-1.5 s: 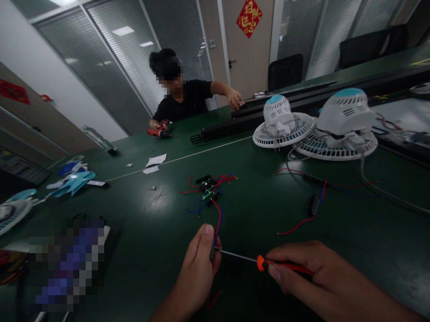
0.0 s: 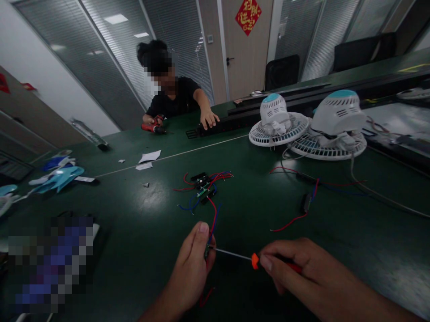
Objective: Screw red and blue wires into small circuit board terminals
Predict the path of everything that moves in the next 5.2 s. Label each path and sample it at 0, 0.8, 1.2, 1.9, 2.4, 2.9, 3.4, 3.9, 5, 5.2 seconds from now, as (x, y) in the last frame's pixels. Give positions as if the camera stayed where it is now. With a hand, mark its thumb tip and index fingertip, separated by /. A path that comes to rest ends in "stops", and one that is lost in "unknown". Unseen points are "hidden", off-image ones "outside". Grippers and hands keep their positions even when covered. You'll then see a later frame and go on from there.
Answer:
left hand: (213, 223)/(217, 233) (213, 222)/(217, 234) (211, 223)/(216, 234) (211, 223)/(215, 234) (211, 223)/(216, 235) (212, 222)/(215, 233) (213, 221)/(218, 236) stops
right hand: (263, 259)/(272, 288) (262, 264)/(260, 283) (263, 265)/(258, 279) (272, 266)/(273, 302) (267, 269)/(270, 298) (266, 272)/(261, 290) (265, 272)/(260, 286) (269, 260)/(268, 296) (260, 271)/(261, 283) (264, 271)/(265, 291)

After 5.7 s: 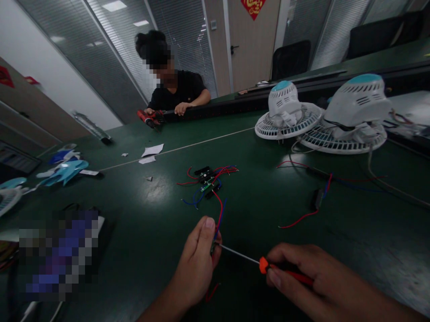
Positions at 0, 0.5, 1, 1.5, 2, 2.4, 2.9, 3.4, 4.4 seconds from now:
right hand: (273, 271)/(272, 289) (273, 272)/(270, 289) (274, 273)/(267, 282) (270, 265)/(271, 293) (273, 272)/(272, 297) (273, 276)/(273, 298) (274, 279)/(269, 291) (278, 270)/(273, 297) (278, 277)/(276, 302)

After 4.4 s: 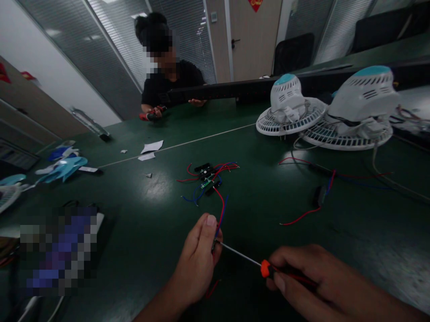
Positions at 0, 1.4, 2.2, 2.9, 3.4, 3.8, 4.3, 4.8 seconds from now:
right hand: (280, 275)/(277, 299) (280, 279)/(272, 289) (281, 281)/(272, 288) (277, 277)/(271, 285) unknown

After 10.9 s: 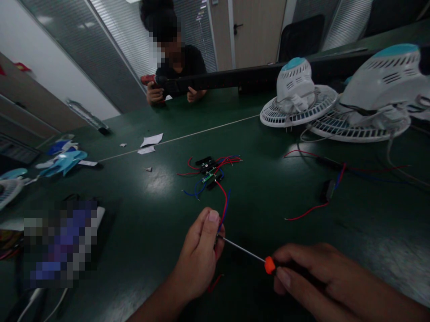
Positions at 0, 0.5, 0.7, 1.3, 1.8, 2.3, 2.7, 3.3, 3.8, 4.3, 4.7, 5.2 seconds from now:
right hand: (280, 274)/(279, 297) (283, 277)/(279, 295) (283, 275)/(277, 289) (282, 279)/(275, 282) (278, 275)/(275, 282) (276, 267)/(280, 294) (279, 271)/(279, 292) (280, 279)/(274, 285) (282, 283)/(279, 285) (281, 265)/(291, 310) (281, 274)/(282, 300) (278, 274)/(276, 291)

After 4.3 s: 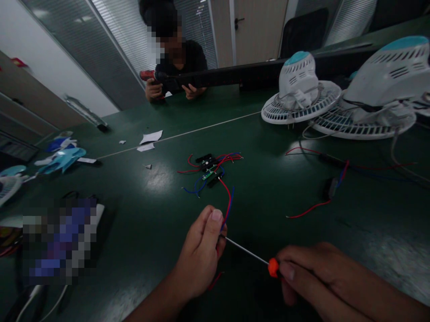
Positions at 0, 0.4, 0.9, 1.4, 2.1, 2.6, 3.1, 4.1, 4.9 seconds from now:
right hand: (283, 263)/(292, 308) (283, 272)/(284, 297) (280, 272)/(278, 289) (281, 272)/(280, 279) (280, 262)/(283, 290) (285, 273)/(276, 279) (287, 276)/(279, 278) (286, 271)/(280, 268) (284, 267)/(280, 288)

